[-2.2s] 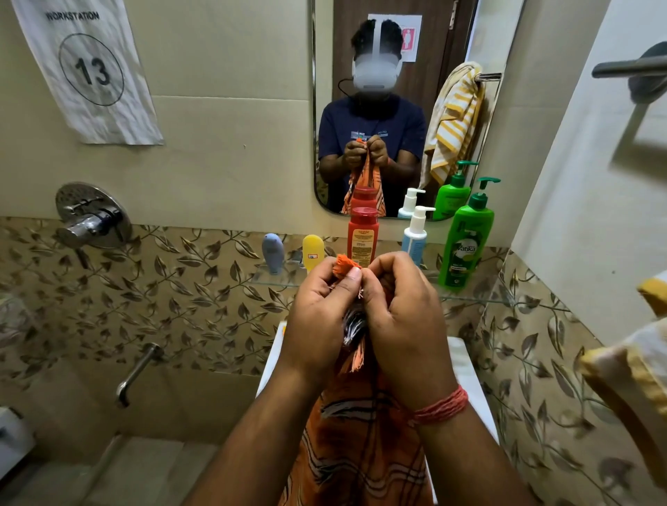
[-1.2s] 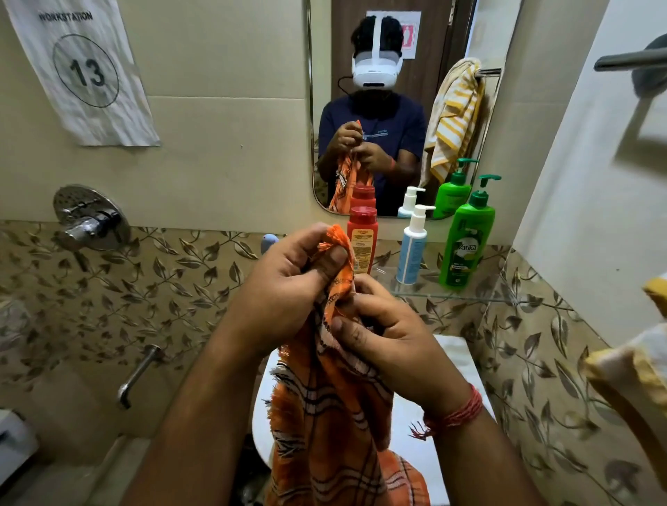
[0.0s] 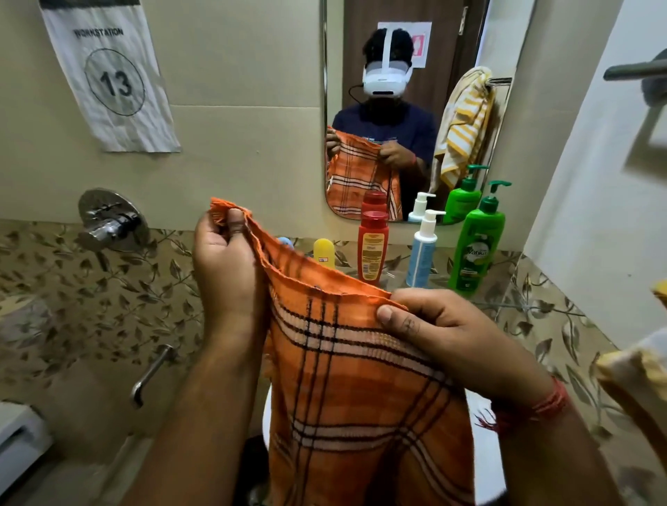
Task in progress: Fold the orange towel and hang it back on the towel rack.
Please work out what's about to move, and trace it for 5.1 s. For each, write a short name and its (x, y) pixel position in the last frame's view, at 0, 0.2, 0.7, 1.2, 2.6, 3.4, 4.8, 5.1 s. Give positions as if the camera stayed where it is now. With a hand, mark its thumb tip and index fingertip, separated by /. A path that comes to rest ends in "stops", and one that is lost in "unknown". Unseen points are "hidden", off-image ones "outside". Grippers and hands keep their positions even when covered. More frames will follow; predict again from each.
orange plaid towel: (360, 391) (355, 387) (355, 401) (392, 439) (393, 422) (357, 388) (341, 386) (344, 392)
left hand: (229, 204)/(241, 210) (210, 209)/(222, 215) (208, 213)/(216, 214) (405, 328)/(391, 320) (382, 301)/(388, 312) (282, 232)/(295, 252) (228, 230)/(242, 244) (225, 230)/(240, 243)
right hand: (382, 306)/(369, 332) (404, 327)/(388, 345) (442, 311)/(433, 336) (393, 312)/(403, 344) (403, 318)/(402, 342) (450, 330)/(434, 346) (486, 362)/(479, 347) (501, 384)/(492, 377)

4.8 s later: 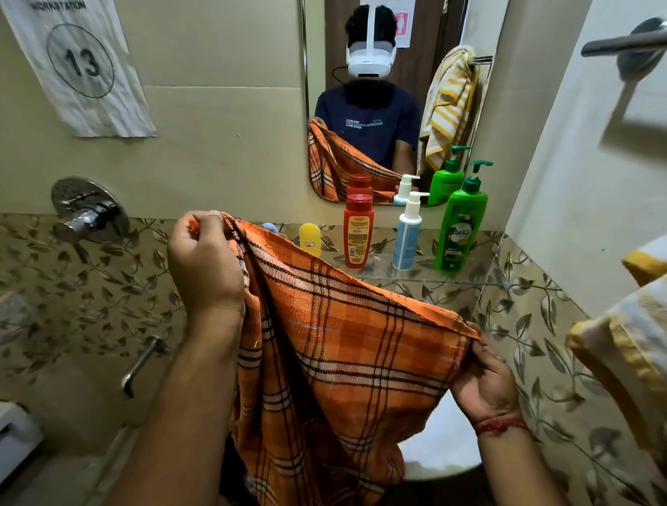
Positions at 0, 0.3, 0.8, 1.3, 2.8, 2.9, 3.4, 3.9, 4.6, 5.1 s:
orange plaid towel: (328, 365) (331, 370) (320, 374) (323, 366) (329, 370) (327, 371) (355, 402) (341, 431) (355, 449) (361, 488)
left hand: (208, 213)/(223, 227) (205, 214)/(221, 226) (214, 216)/(227, 228) (212, 219)/(224, 232) (213, 220)/(224, 236) (213, 222)/(226, 238) (303, 201)/(320, 216) (315, 236)/(352, 233) (345, 296)/(344, 300) (340, 312)/(357, 319)
right hand: (469, 337)/(462, 323) (482, 356)/(474, 350) (426, 365)/(424, 364) (437, 338)/(441, 347) (462, 337)/(468, 330) (461, 329)/(469, 330) (463, 293)/(443, 271) (341, 304)/(338, 299) (365, 305)/(365, 303) (357, 318)/(365, 322)

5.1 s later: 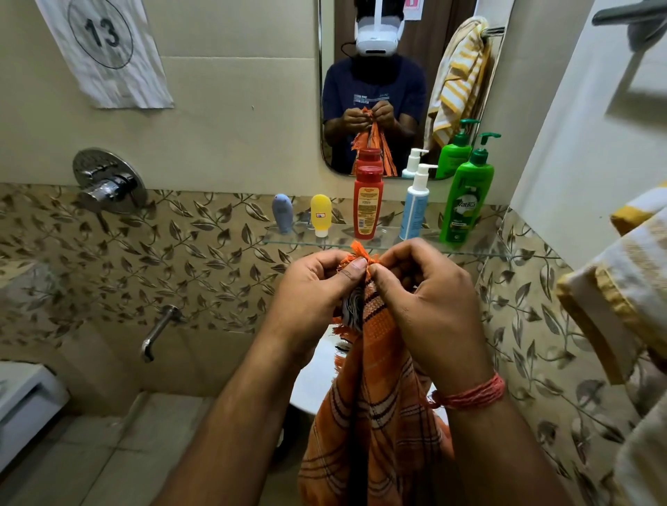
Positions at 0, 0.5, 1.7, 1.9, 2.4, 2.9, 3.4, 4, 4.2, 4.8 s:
orange plaid towel: (373, 402) (374, 407) (340, 335) (330, 328) (369, 325) (382, 322) (405, 318) (383, 303) (378, 305) (383, 310)
left hand: (356, 261)/(370, 268) (363, 276)/(377, 270) (287, 198)/(296, 191) (276, 203)/(283, 194) (260, 221)/(268, 211) (273, 225)/(286, 218) (279, 234)/(292, 236) (270, 203)/(280, 190) (264, 210)/(279, 191) (279, 200)/(286, 192)
right hand: (371, 264)/(378, 267) (377, 265)/(383, 267) (373, 344)/(367, 341) (384, 349)/(389, 354) (449, 288)/(459, 292) (487, 254)/(486, 246) (527, 224)/(541, 208) (521, 204)/(533, 187) (514, 208)/(524, 191) (508, 203)/(511, 192)

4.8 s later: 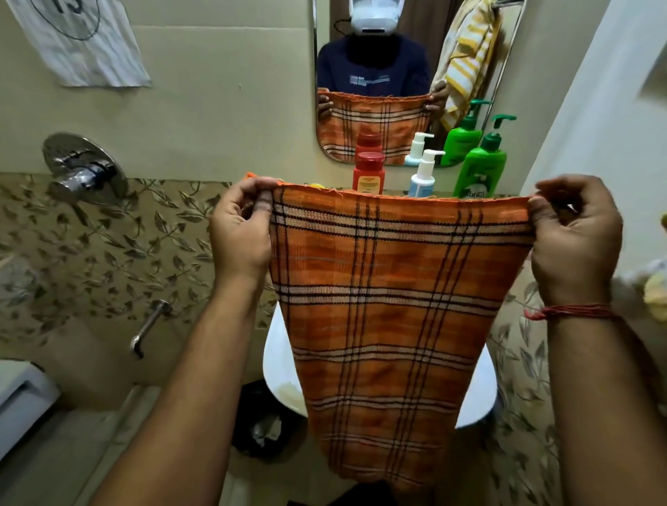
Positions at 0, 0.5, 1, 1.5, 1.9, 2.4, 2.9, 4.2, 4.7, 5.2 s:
orange plaid towel: (388, 318) (386, 324) (365, 346) (370, 342) (382, 399) (373, 389) (396, 344) (397, 321) (388, 308) (389, 308)
left hand: (269, 193)/(276, 183) (252, 195)/(258, 183) (235, 191)/(243, 184) (213, 204)/(216, 191) (314, 250)/(304, 218) (358, 277)/(349, 260) (378, 318)/(368, 314) (363, 391)/(363, 378) (272, 448)/(281, 446) (321, 418)/(327, 405)
right hand: (533, 195)/(538, 183) (543, 194)/(558, 181) (517, 203)/(530, 188) (564, 207)/(587, 191) (439, 239)/(434, 219) (387, 245)/(384, 248) (406, 198)/(401, 202) (425, 168)/(416, 164) (446, 141)/(437, 132) (436, 139)/(423, 126)

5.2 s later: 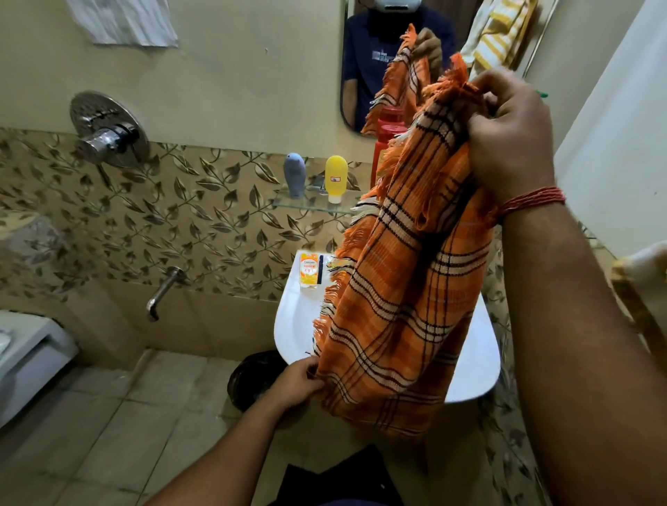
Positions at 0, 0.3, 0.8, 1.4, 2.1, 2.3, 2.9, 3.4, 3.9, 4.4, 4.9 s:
orange plaid towel: (404, 276) (402, 262) (390, 288) (383, 315) (374, 308) (362, 310) (386, 278) (384, 284) (397, 308) (364, 305) (368, 308)
left hand: (329, 381)/(336, 369) (312, 402)/(314, 376) (336, 211)/(325, 192) (382, 178)/(382, 172) (259, 171)/(263, 175) (255, 167)/(261, 167) (238, 142)/(240, 136) (262, 154)/(267, 158) (331, 172)/(327, 153) (368, 179)/(373, 161) (383, 198)/(385, 168)
right hand: (468, 104)/(456, 91) (493, 71)/(483, 53) (414, 118)/(407, 116) (392, 170)/(380, 166) (467, 168)/(467, 187) (452, 235)/(454, 215) (530, 144)/(524, 155) (520, 190)/(509, 178) (456, 222)/(440, 190) (375, 182)/(388, 185) (374, 170)/(394, 184)

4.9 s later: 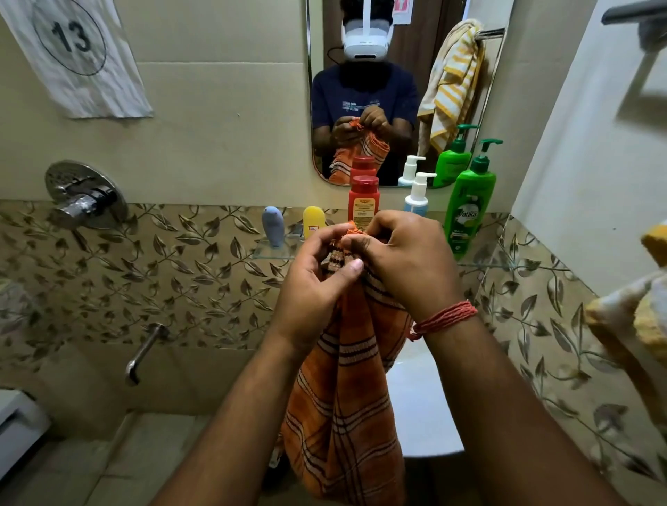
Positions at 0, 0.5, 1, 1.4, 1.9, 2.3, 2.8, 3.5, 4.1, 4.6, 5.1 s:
orange plaid towel: (349, 376) (341, 357) (382, 346) (374, 340) (370, 336) (366, 330) (374, 340) (369, 320) (372, 342) (354, 325) (350, 314)
left hand: (355, 259)/(354, 229) (325, 235)/(327, 218) (315, 211)/(307, 190) (312, 210)/(303, 188) (312, 202)/(298, 181) (317, 201)/(294, 177) (340, 221)/(340, 212) (365, 289)/(355, 262) (358, 308)/(364, 278) (354, 268)/(347, 243) (347, 216)/(333, 203)
right hand: (343, 233)/(365, 243) (403, 281)/(413, 280) (429, 210)/(446, 185) (420, 200)/(436, 177) (446, 188)/(463, 166) (463, 181)/(477, 167) (437, 188)/(450, 169) (398, 235)/(401, 211) (410, 243)/(405, 221) (400, 268)/(398, 244) (369, 349)/(366, 307)

